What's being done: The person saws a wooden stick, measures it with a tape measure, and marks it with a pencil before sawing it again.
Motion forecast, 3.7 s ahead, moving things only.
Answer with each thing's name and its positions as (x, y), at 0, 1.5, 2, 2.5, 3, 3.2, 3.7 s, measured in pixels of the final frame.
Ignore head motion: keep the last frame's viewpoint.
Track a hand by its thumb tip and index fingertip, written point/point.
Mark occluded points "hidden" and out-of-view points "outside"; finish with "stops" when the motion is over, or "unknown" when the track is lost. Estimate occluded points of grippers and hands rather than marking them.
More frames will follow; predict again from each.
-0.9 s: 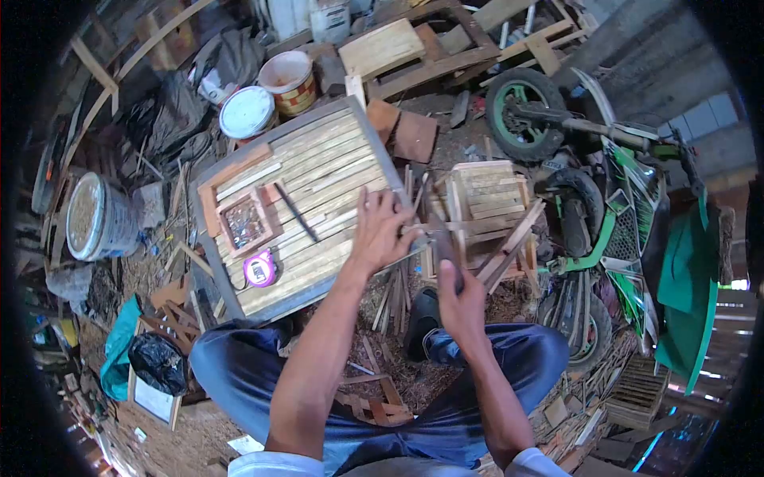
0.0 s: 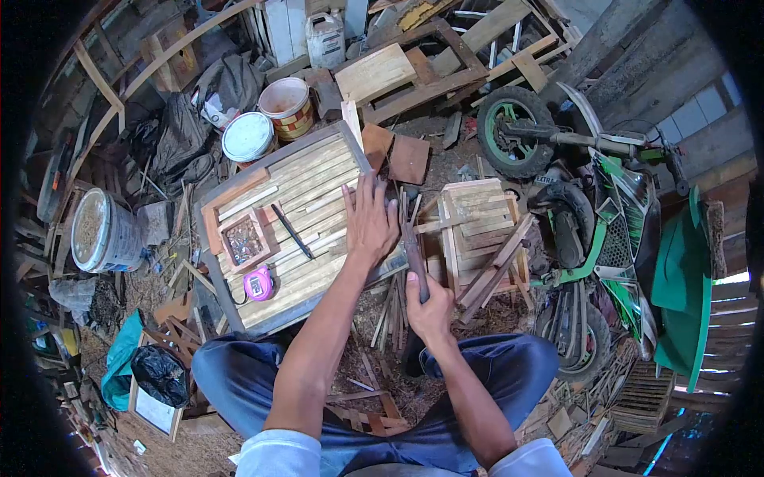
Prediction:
hand saw with wooden handle: (409, 241) (435, 305) (416, 259) (436, 268) (418, 230) (434, 267) (420, 240)
right hand: (411, 275)/(414, 287) (443, 372)/(440, 377) (421, 307)/(424, 310) (450, 302)/(450, 320) (430, 269)/(432, 287) (451, 304)/(457, 325) (427, 270)/(430, 284)

